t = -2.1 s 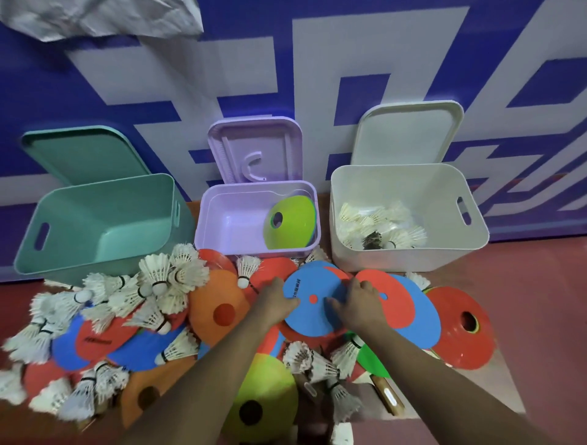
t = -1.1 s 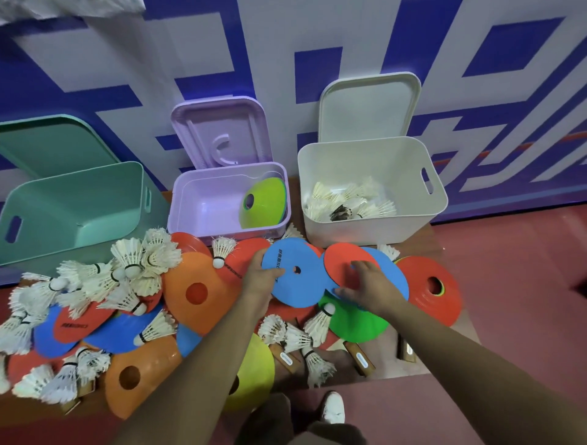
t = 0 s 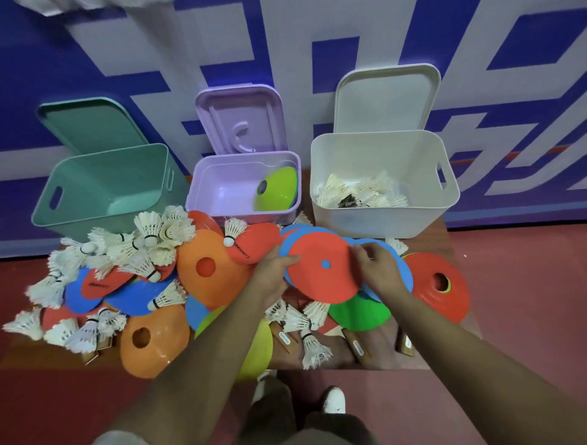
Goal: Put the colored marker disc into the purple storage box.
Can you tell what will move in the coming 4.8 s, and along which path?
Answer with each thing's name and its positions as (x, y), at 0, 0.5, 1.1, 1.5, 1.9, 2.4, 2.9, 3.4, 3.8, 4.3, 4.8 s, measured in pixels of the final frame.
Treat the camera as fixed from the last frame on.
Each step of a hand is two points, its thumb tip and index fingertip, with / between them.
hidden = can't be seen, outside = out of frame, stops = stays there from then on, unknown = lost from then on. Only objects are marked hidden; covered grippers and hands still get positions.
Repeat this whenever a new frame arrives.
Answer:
blue flat marker disc: (295, 240) (328, 246) (348, 247) (335, 252) (349, 234) (259, 193) (224, 168) (233, 171) (233, 177) (240, 182) (240, 182)
red flat marker disc: (326, 266) (358, 264) (371, 269) (368, 268) (344, 268) (258, 240) (221, 195) (226, 194) (229, 200) stops
blue flat marker discs: (390, 266) (393, 268) (395, 252) (401, 257) (373, 240) (282, 195) (239, 166) (242, 169) (239, 172) (250, 184) (250, 184)
left hand: (301, 259)/(302, 245) (337, 262)/(320, 243) (346, 262)/(338, 250) (344, 265)/(340, 248) (324, 259)/(316, 244) (235, 240)/(223, 209) (203, 194)/(195, 179) (211, 199)/(208, 190) (225, 213)/(226, 198) (198, 198)/(203, 199) (180, 282)/(178, 270)
right hand: (355, 245)/(354, 254) (398, 263)/(406, 279) (382, 266)/(392, 279) (386, 277)/(396, 272) (351, 278)/(364, 254) (274, 237)/(296, 197) (242, 197)/(254, 179) (241, 192)/(248, 173) (245, 201)/(246, 180) (237, 209)/(239, 208) (216, 289)/(210, 265)

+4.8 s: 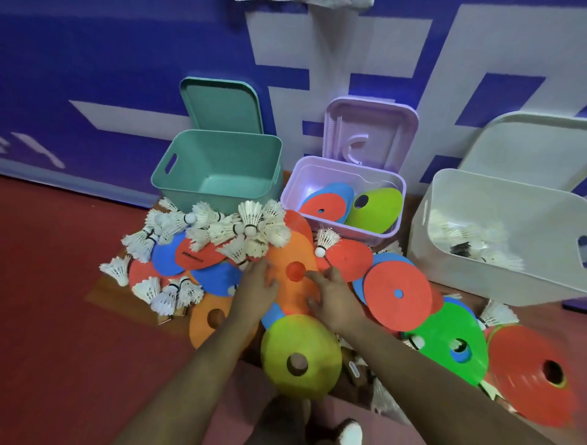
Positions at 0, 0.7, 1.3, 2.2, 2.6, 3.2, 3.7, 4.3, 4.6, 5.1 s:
orange marker cone: (292, 273) (298, 273) (280, 277) hidden hidden hidden hidden hidden hidden hidden
yellow marker cone: (301, 356) (301, 356) (300, 355) (205, 327) (146, 292) (161, 294) (165, 290) (179, 318) (191, 305) (252, 239)
orange marker cone: (213, 321) (213, 321) (213, 321) (207, 326) (204, 329) (215, 324) (204, 318) (173, 298) (179, 281) (270, 244)
left hand: (274, 281)/(273, 268) (278, 268)/(283, 268) (252, 276)/(263, 263) (143, 334)/(165, 319) (99, 298)/(96, 292) (116, 290)/(119, 284) (124, 281)/(122, 277) (144, 280)/(143, 274) (152, 263)/(156, 253) (233, 228)/(236, 210)
right hand: (308, 299)/(305, 272) (307, 285)/(306, 272) (305, 366)/(326, 362) (213, 325)/(228, 322) (215, 335)/(240, 337) (219, 319)/(237, 334) (220, 320)/(227, 348) (212, 300)/(222, 320) (227, 298)/(230, 305) (306, 269)/(303, 265)

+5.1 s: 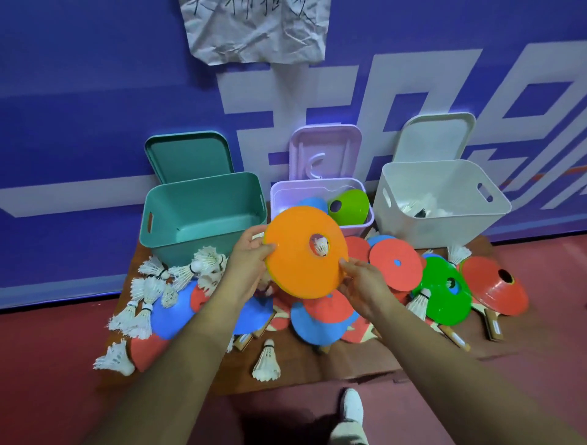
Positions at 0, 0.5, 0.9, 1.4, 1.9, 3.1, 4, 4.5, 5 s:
blue flat marker discs: (321, 207) (321, 207) (321, 207) (317, 205) (315, 222) (316, 204) stops
orange marker cone: (306, 251) (349, 195) (357, 198) (355, 194) (353, 197) (336, 208) stops
bunch of white shuttlecocks: (209, 262) (209, 262) (209, 262) (209, 262) (209, 262) (209, 262) (265, 256) (266, 248) (250, 259)
left hand: (274, 247)/(271, 231) (329, 196)/(315, 195) (326, 225)/(327, 219) (321, 232)/(310, 214) (309, 220)/(303, 209) (299, 223)/(305, 218) (262, 277)/(251, 248) (243, 248)/(242, 228) (242, 264)/(241, 251)
right hand: (340, 262)/(332, 262) (376, 191)/(375, 188) (377, 189)/(378, 187) (374, 191)/(373, 184) (375, 193)/(376, 187) (353, 235)/(353, 233) (293, 240)/(295, 245) (295, 234)/(296, 233) (251, 243)/(246, 240)

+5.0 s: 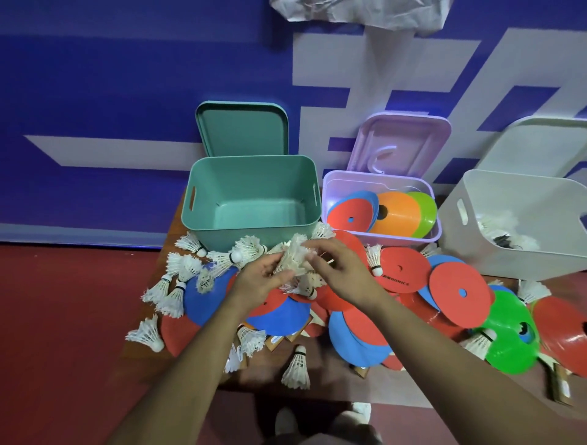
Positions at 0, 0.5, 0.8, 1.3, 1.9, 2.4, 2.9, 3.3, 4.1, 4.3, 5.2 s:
bunch of white shuttlecocks: (293, 256) (261, 255) (273, 253) (284, 240) (293, 242) (367, 230) (511, 224) (513, 222) (491, 215) stops
bunch of white shuttlecocks: hidden hidden hidden hidden hidden (317, 271) (317, 271) (317, 271) (317, 271) (319, 262) (333, 256)
left hand: (292, 272)/(292, 255) (262, 272)/(256, 259) (272, 272)/(264, 257) (279, 266)/(269, 248) (284, 265)/(277, 251) (358, 249)/(353, 226) (505, 232)/(505, 217) (511, 223)/(506, 204) (397, 264)/(400, 258) (339, 272)/(334, 259) (336, 241)/(334, 245)
right hand: (308, 253)/(303, 248) (299, 288)/(295, 275) (320, 233)/(325, 241) (325, 236)/(336, 234) (353, 239)/(353, 241) (412, 223)/(414, 223) (569, 229)/(576, 220) (571, 224)/(572, 218) (480, 263)/(471, 258) (427, 267)/(423, 258) (382, 248)/(382, 251)

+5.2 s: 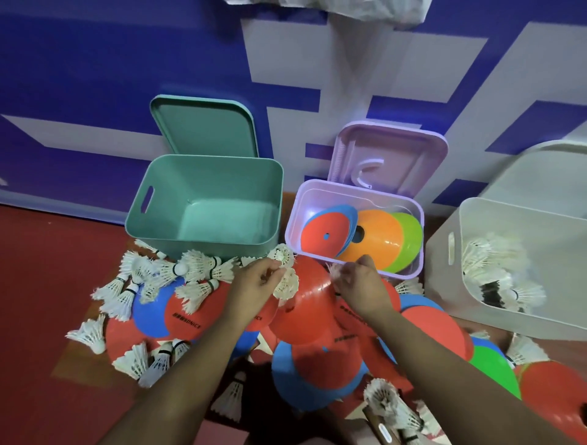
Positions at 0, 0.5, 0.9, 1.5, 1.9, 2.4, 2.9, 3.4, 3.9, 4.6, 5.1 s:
bunch of white shuttlecocks: (285, 283) (309, 276) (278, 282) (226, 289) (229, 278) (244, 281) (235, 273) (219, 279) (271, 281) (511, 277) (520, 262)
left hand: (284, 270)/(282, 273) (306, 258)/(302, 268) (288, 307)/(282, 272) (234, 303)/(220, 277) (239, 291)/(227, 265) (248, 303)/(245, 270) (235, 297)/(226, 268) (226, 298)/(211, 271) (288, 317)/(271, 281) (521, 314)/(515, 269) (519, 278)/(516, 246)
right hand: (342, 281)/(339, 286) (328, 275)/(333, 275) (290, 286)/(292, 300) (260, 266)/(271, 272) (258, 249)/(260, 261) (247, 278)/(243, 282) (247, 294)/(255, 266) (255, 293)/(254, 284) (332, 269)/(329, 228) (581, 294)/(586, 310) (574, 282)/(577, 274)

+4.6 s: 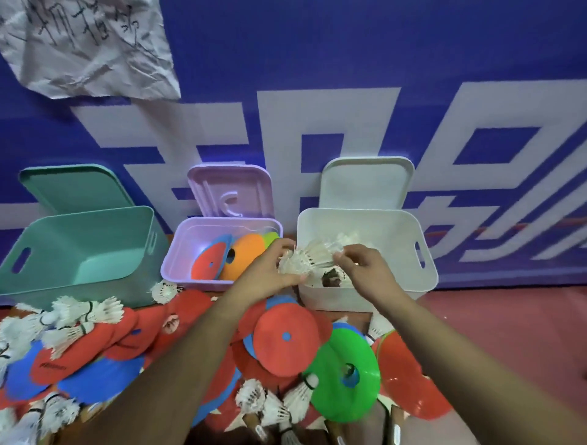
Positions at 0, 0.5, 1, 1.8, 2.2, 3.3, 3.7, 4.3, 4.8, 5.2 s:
bunch of white shuttlecocks: (310, 258) (348, 250) (336, 254) stops
stack of white shuttlecocks: (250, 395) (250, 395) (250, 395) (250, 395) (252, 395) (231, 406) (246, 415) (234, 400) (236, 402) (235, 415)
white shuttlecock: hidden hidden outside outside (292, 444) (300, 410) hidden hidden hidden hidden
left hand: (304, 282)/(298, 250) (339, 261)/(335, 238) (315, 258)/(315, 245) (228, 411)/(231, 401) (246, 423)/(251, 399) (233, 424)/(233, 400) outside/(245, 401) (230, 429)/(232, 387) (229, 433)/(234, 392) (225, 443)/(235, 399)
right hand: (334, 257)/(339, 266) (373, 255)/(376, 249) (358, 264)/(358, 254) (286, 412)/(291, 399) outside/(300, 444) (314, 422)/(307, 433) (268, 414)/(261, 424) (292, 393)/(303, 409) (288, 399)/(302, 406) (234, 441)/(246, 383)

